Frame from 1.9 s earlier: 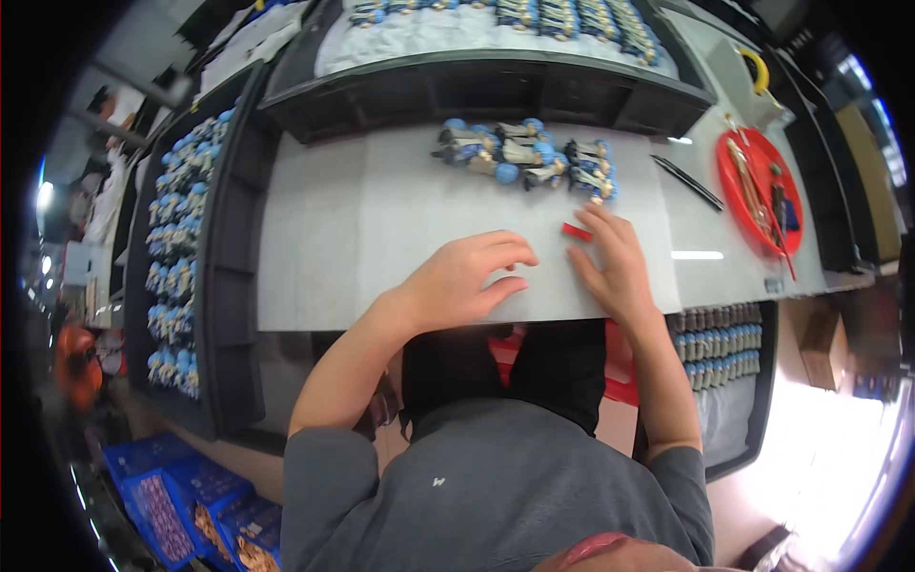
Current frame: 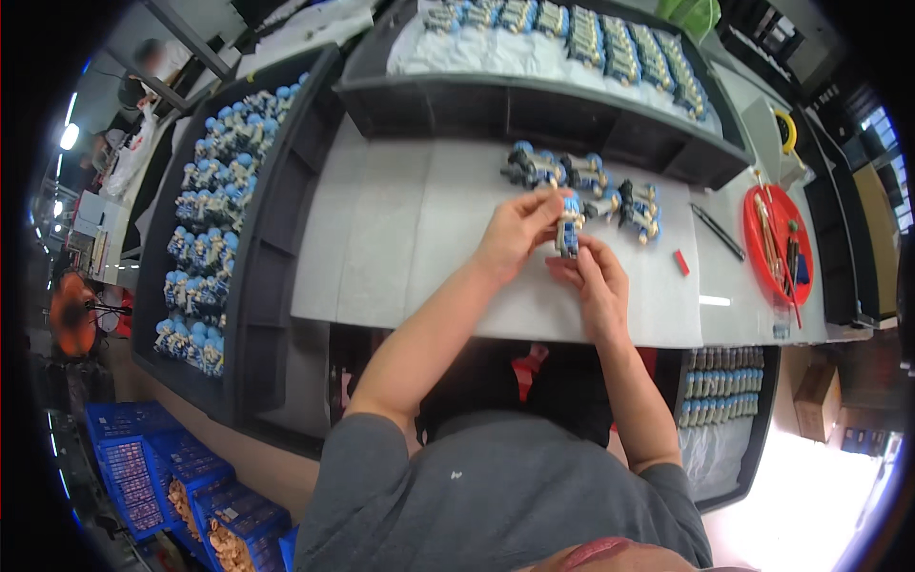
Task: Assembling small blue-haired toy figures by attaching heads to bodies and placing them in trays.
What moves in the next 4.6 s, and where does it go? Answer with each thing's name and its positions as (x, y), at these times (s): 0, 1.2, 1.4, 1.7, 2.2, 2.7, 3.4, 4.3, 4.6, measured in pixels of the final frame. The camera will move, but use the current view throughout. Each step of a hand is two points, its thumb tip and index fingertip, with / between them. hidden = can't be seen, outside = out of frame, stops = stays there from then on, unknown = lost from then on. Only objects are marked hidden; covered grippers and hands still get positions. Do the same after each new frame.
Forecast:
small red sanding block: (681, 262) (681, 262) (681, 262) (681, 262) (681, 262) (683, 260) (622, 255) (612, 244) (603, 246)
blue-haired toy figure: (570, 226) (576, 234) (580, 234) (579, 236) (581, 235) (592, 253) stops
left hand: (554, 197)/(569, 195) (560, 220)/(573, 203) (563, 221)/(577, 201) (560, 224)/(576, 203) (565, 221)/(575, 203) (582, 255)/(588, 237) (593, 256)/(587, 244) (598, 259)/(594, 243) (598, 263)/(595, 246)
right hand: (583, 251)/(570, 236) (585, 260)/(598, 235) (581, 261)/(591, 239) (579, 266)/(592, 241) (583, 262)/(594, 239) (683, 270)/(692, 256) (630, 255)/(638, 243) (618, 248)/(634, 242) (618, 246)/(634, 241)

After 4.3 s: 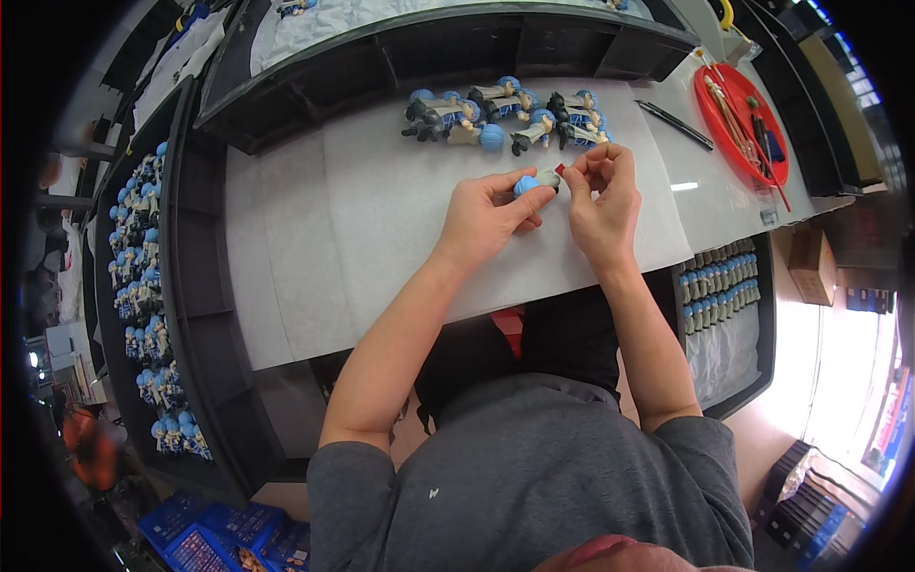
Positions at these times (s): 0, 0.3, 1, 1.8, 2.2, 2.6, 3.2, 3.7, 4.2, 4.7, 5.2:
small red sanding block: (560, 170) (551, 176) (583, 167) (578, 174) (570, 177) (578, 178) (588, 179) stops
blue-haired toy figure: (538, 184) (534, 188) (539, 188) (542, 192) (541, 189) (548, 193) (711, 273) (675, 353) (691, 347) hidden hidden
blue-haired toy figure: (583, 136) (583, 136) (583, 136) (583, 136) (583, 136) (583, 136) (583, 136) (583, 136) (583, 136) (583, 136) (553, 176)
left hand: (549, 194)/(539, 175) (550, 198)/(542, 177) (550, 202)/(544, 177) (549, 210)/(539, 181) (553, 204)/(541, 182) (545, 220)/(542, 185) (535, 247)/(545, 186) (525, 239)/(523, 193) (540, 244)/(555, 212) (553, 245)/(566, 217) (527, 184)/(532, 155)
right hand: (569, 172)/(586, 161) (568, 171)/(586, 160) (588, 171)/(602, 162) (587, 185)/(584, 168) (579, 181)/(582, 168) (589, 176)/(592, 159) (710, 294)/(724, 270) (674, 357)/(678, 349) (690, 347)/(695, 342) (595, 155)/(616, 109) (551, 184)/(547, 162)

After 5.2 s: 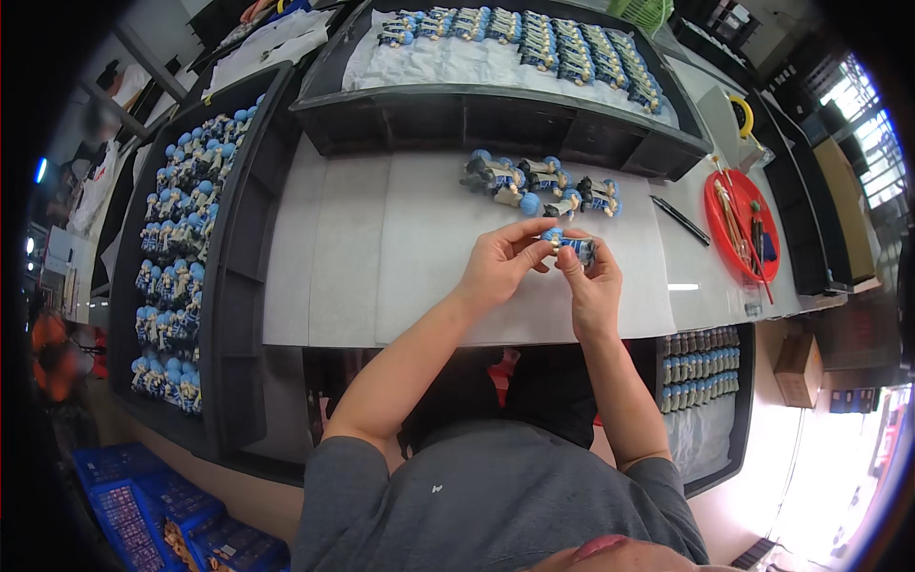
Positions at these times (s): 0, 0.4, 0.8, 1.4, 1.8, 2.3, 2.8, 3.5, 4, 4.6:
small red sanding block: (597, 253) (597, 253) (597, 253) (597, 253) (597, 253) (597, 253) (597, 253) (584, 246) (556, 242) (562, 237)
blue-haired toy figure: (569, 245) (538, 244) (535, 241) (538, 243) (541, 239) (544, 242) (545, 250) (544, 264) (550, 260) (552, 257)
left hand: (548, 245)/(557, 223) (522, 214)/(538, 208) (514, 208)/(534, 208) (519, 211)/(536, 212) (520, 212)/(534, 208) (525, 232)/(533, 205) (539, 249)/(546, 228) (551, 270)/(549, 249) (558, 264)/(545, 252) (557, 264)/(545, 253)
right hand: (567, 248)/(567, 232) (572, 251)/(556, 238) (559, 254)/(550, 244) (562, 254)/(547, 246) (560, 260)/(564, 240) (537, 270)/(570, 229) (547, 270)/(571, 234) (588, 250)/(588, 240) (568, 242)/(576, 231) (571, 238)/(586, 234)

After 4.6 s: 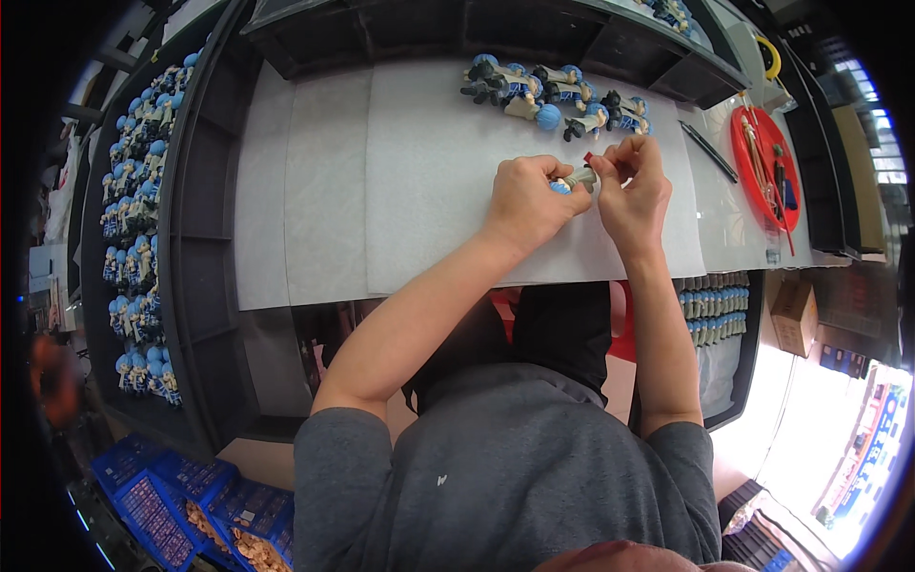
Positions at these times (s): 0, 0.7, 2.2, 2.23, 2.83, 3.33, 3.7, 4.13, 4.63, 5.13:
small red sanding block: (589, 159) (589, 158) (592, 164) (584, 166) (583, 160) (588, 152) (643, 156) (635, 157) (615, 180) (598, 161)
right hand: (598, 160)/(617, 157) (599, 158)/(620, 156) (599, 159)/(624, 161) (595, 160)/(621, 162) (592, 156)/(617, 158) (593, 147)/(620, 150) (658, 153)/(636, 157) (647, 159)/(626, 156) (622, 175)/(629, 140) (601, 170)/(600, 154)

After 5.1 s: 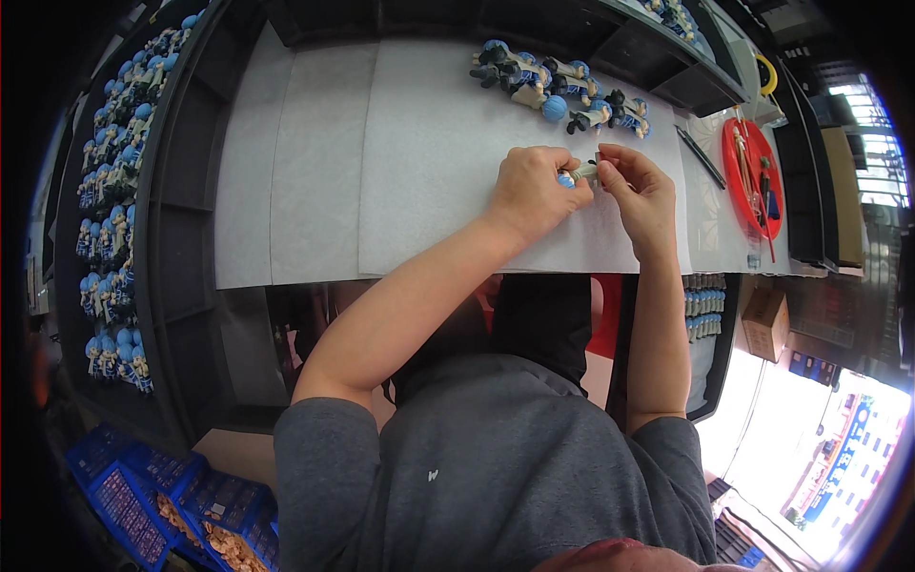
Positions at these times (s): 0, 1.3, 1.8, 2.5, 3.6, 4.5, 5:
small red sanding block: (598, 156) (592, 154) (593, 156) (592, 160) (605, 162) (601, 163) (612, 172)
left hand: (582, 185)/(569, 170) (584, 184)/(569, 169) (584, 185)/(571, 170) (584, 185)/(571, 172) (587, 185)/(572, 170) (582, 186)/(570, 172) (586, 200)/(600, 149)
right hand: (601, 165)/(600, 150) (600, 160)/(598, 154) (601, 161)/(601, 154) (602, 160)/(623, 154) (608, 159)/(631, 162) (605, 163)/(630, 166) (622, 182)/(637, 152)

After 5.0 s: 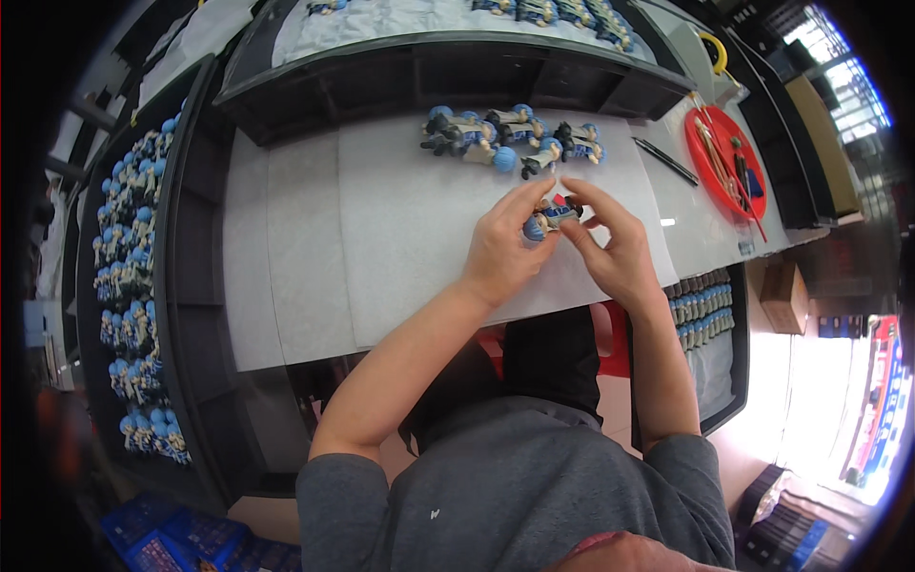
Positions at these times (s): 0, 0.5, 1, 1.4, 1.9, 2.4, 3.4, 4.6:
blue-haired toy figure: (552, 219) (746, 343) (665, 368) (669, 363) stops
blue-haired toy figure: (580, 149) (580, 149) (580, 149) (580, 149) (577, 149) (549, 193) (530, 228) (534, 232)
left hand: (552, 236)/(552, 184) (542, 234)/(550, 186) (521, 226)/(532, 204) (540, 239)/(550, 222) (551, 242)/(563, 232) (547, 205)/(540, 164) (507, 195)/(525, 191) (515, 224)/(522, 197)
right hand: (581, 209)/(588, 177) (733, 350)/(736, 345) (663, 372)/(665, 372) (681, 363)/(684, 362) (583, 159)/(588, 137) (574, 191)/(566, 174) (564, 241)/(535, 233) (549, 260)/(578, 215)

